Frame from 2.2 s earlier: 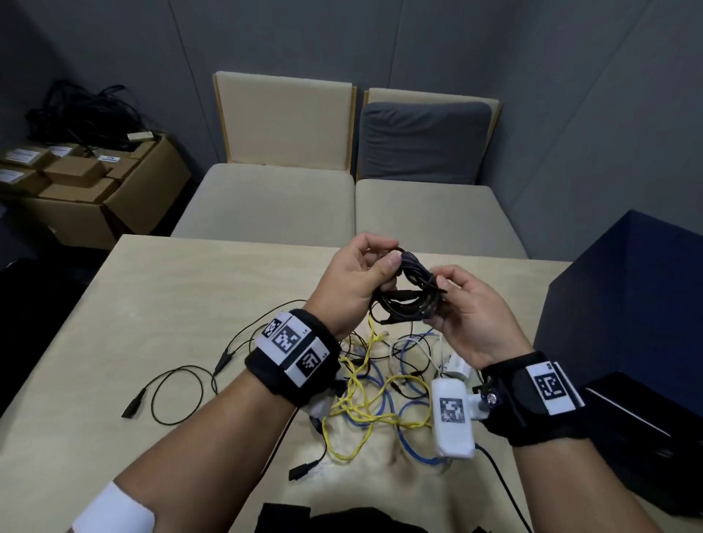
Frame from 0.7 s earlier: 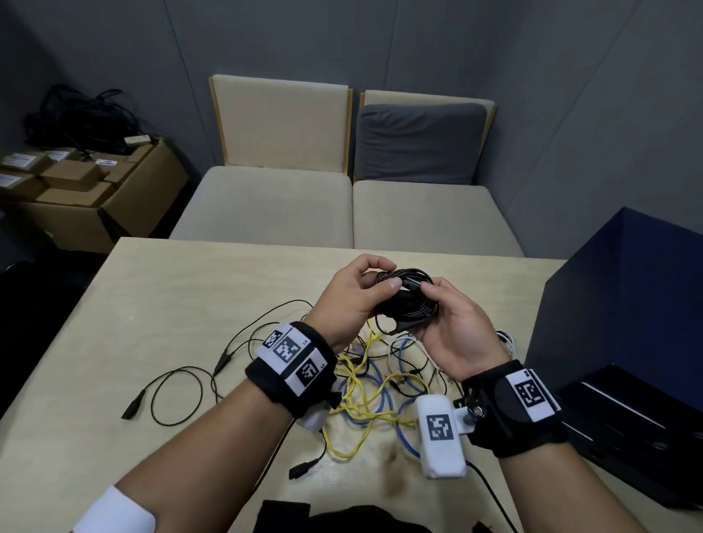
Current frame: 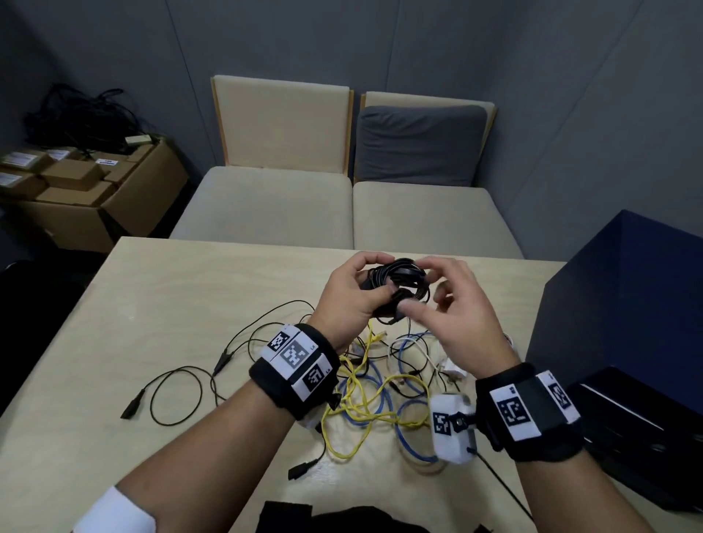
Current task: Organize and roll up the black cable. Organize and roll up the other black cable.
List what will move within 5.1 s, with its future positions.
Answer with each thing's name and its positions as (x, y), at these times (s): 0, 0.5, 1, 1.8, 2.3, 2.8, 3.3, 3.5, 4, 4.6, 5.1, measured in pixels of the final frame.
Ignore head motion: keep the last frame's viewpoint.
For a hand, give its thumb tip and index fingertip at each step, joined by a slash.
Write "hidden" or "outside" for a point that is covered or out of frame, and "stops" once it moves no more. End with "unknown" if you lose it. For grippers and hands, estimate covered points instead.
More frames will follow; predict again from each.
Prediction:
black cable, coiled bundle: (397, 286) (395, 277) (390, 283) (409, 305) (414, 311) (471, 399) (538, 479) (541, 473) stops
left hand: (394, 287)/(394, 263) (389, 277)/(395, 258) (371, 282)/(369, 265) (389, 287)/(396, 283) (405, 297)/(404, 284) (461, 386)/(460, 377) (527, 463)/(520, 455) (526, 455)/(522, 453) (530, 447)/(519, 442) (498, 389)/(499, 384) (300, 345)/(307, 340)
right hand: (399, 300)/(413, 265) (401, 275)/(399, 265) (442, 277)/(443, 274) (429, 306)/(421, 297) (428, 310)/(419, 303) (481, 396)/(480, 392) (548, 482)/(545, 477) (544, 481)/(547, 472) (555, 477)/(558, 469) (512, 408)/(517, 414) (366, 365)/(370, 371)

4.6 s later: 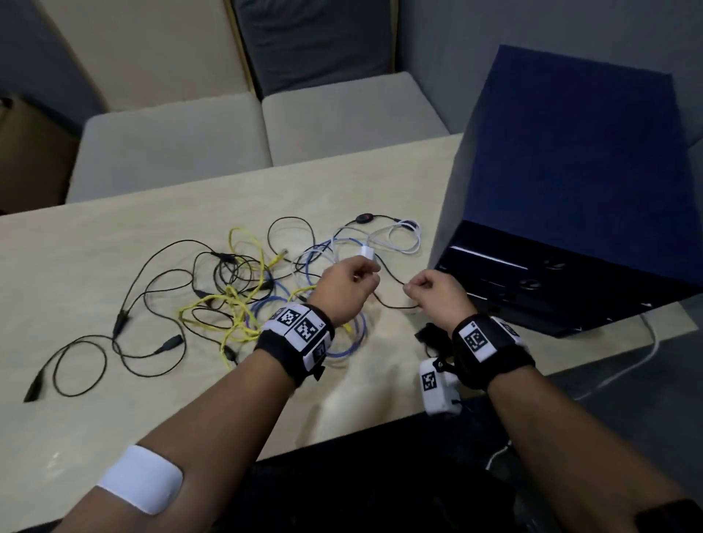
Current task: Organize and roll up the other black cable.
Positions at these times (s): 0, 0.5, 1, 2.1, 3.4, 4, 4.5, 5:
thin black cable with splitter: (123, 326) (123, 326) (168, 316) (147, 237) outside (104, 81) outside (30, 147)
left hand: (377, 273)/(380, 269) (149, 284)/(152, 277) (98, 343)/(108, 335) outside outside (23, 188)/(12, 195) outside outside
right hand: (403, 287)/(407, 292) (231, 286)/(232, 291) (139, 325)/(148, 326) (55, 215)/(58, 203) outside outside (146, 231)/(146, 250) outside

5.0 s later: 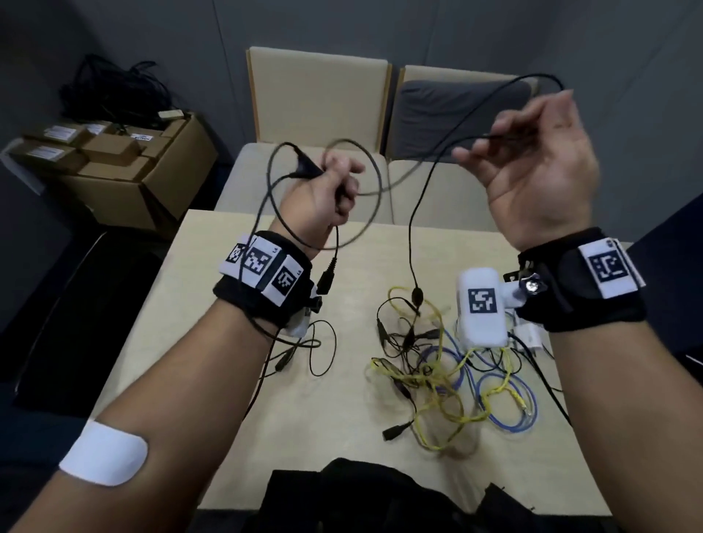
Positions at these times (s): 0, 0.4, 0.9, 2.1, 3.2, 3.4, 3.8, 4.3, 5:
thin black cable with splitter: (351, 181) (417, 213) (401, 236) (491, 275) (520, 297) (503, 287) (476, 273) (497, 287) (504, 257)
left hand: (347, 158)/(361, 172) (440, 208)/(419, 169) (382, 240)/(394, 210) (482, 248)/(478, 285) (488, 227)/(517, 221) (477, 226)/(497, 219) (435, 206)/(428, 191) (476, 259)/(494, 241) (504, 252)/(516, 245)
right hand: (547, 100)/(515, 124) (533, 103)/(504, 130) (552, 172)/(530, 191) (518, 259)/(516, 265) (534, 311)/(531, 327) (518, 317)/(514, 326) (504, 319)/(520, 336) (522, 299)/(528, 315) (528, 235)/(534, 253)

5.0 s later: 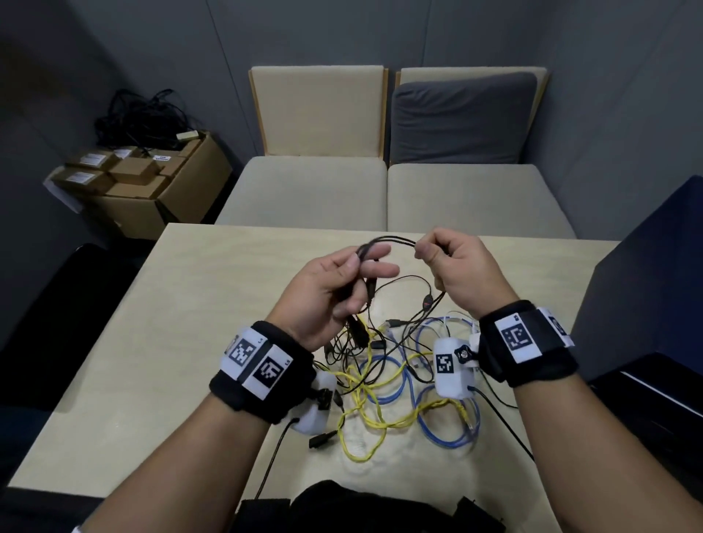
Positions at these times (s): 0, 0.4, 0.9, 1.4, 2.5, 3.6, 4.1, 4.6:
thin black cable with splitter: (379, 264) (353, 261) (334, 268) (397, 264) (344, 264) (370, 246) (344, 238) (325, 244)
left hand: (360, 259)/(383, 251) (321, 219)/(342, 214) (323, 241)/(313, 212) (385, 254)/(413, 263) (338, 237)/(323, 208) (367, 233)/(391, 233) (322, 207)/(343, 193) (321, 221)/(313, 195)
right hand: (417, 240)/(420, 259) (406, 282)/(399, 299) (384, 318)/(382, 330) (435, 222)/(442, 241) (376, 322)/(379, 330) (407, 203)/(410, 229) (388, 271)/(382, 287) (384, 322)/(386, 330)

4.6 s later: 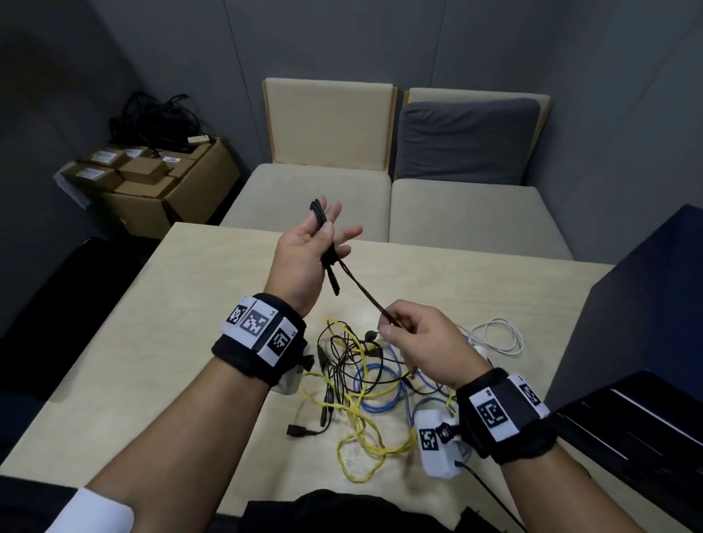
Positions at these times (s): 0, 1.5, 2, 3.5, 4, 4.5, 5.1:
thin black cable with splitter: (331, 247) (402, 252) (382, 251) (391, 292) (391, 291) (379, 281) (375, 284)
left hand: (327, 225)/(321, 201) (394, 255)/(423, 250) (379, 224)/(405, 213) (380, 267)/(404, 289) (374, 259)/(389, 274) (355, 246)/(365, 266) (357, 250)/(361, 266)
right hand: (382, 326)/(384, 334) (434, 196)/(442, 208) (408, 250)/(407, 272) (406, 248)/(383, 253) (396, 261)/(390, 279) (407, 289)/(400, 298) (450, 275)/(450, 296)

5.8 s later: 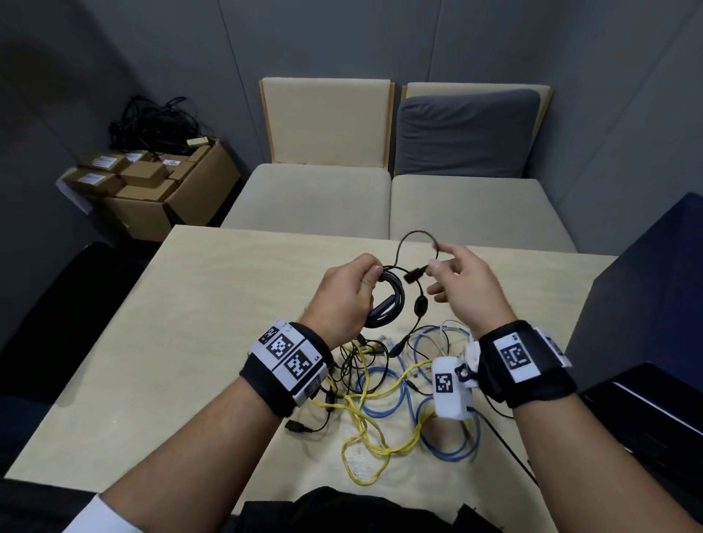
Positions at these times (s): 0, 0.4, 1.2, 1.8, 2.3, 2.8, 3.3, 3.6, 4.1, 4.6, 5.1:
thin black cable with splitter: (388, 296) (382, 292) (389, 285) (379, 285) (380, 283) (383, 285) (383, 294) (373, 270) (385, 275) (389, 275) (384, 271)
left hand: (378, 265)/(383, 279) (373, 260)/(378, 274) (372, 252)/(379, 268) (365, 254)/(367, 272) (366, 260)/(367, 279) (365, 253)/(370, 276) (369, 262)/(370, 280) (349, 236)/(362, 251) (368, 239)/(379, 256) (370, 238)/(380, 256) (364, 234)/(375, 249)
right hand: (433, 257)/(430, 247) (408, 298)/(408, 314) (443, 248)/(424, 262) (387, 270)/(397, 255) (374, 296)/(363, 294) (400, 255)/(395, 258) (504, 204)/(494, 217) (424, 293)/(421, 288) (380, 296)/(384, 283) (392, 303)/(384, 304) (404, 295)/(400, 294)

